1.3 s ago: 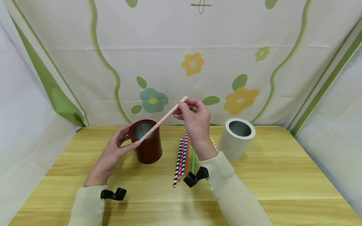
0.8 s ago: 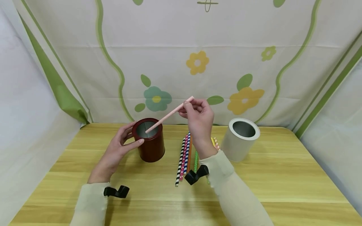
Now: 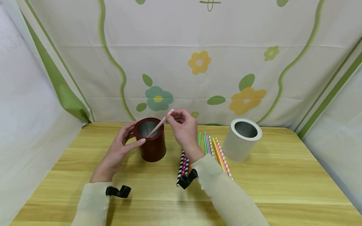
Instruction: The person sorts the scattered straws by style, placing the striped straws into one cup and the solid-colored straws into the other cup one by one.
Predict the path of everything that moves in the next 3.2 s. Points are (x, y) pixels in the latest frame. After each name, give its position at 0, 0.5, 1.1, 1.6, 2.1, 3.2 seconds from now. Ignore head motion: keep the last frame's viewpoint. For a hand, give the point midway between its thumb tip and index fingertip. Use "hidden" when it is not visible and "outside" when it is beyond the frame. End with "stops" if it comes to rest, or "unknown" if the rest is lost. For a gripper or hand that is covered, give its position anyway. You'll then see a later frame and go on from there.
right hand: (167, 115) (162, 121) (160, 123) (164, 124) (176, 131) (183, 142)

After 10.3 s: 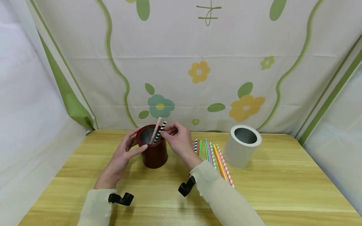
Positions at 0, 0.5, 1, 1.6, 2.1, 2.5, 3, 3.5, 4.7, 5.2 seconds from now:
hot pink polka-dot straw: (191, 165) (191, 165) (191, 165) (191, 165) (191, 165) (191, 165) (191, 164) (192, 161) (191, 137) (190, 133)
right hand: (162, 131) (168, 129) (181, 132) (190, 142) (192, 148) (191, 151) (192, 154) (191, 151) (199, 127) (201, 121)

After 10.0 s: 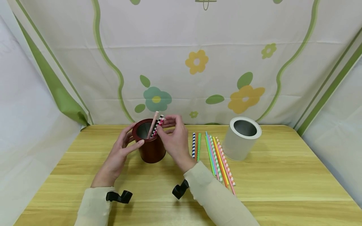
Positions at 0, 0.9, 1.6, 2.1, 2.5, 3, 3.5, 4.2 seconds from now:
right hand: (160, 122) (181, 126) (192, 134) (192, 141) (193, 144) (193, 147) (193, 148) (190, 141)

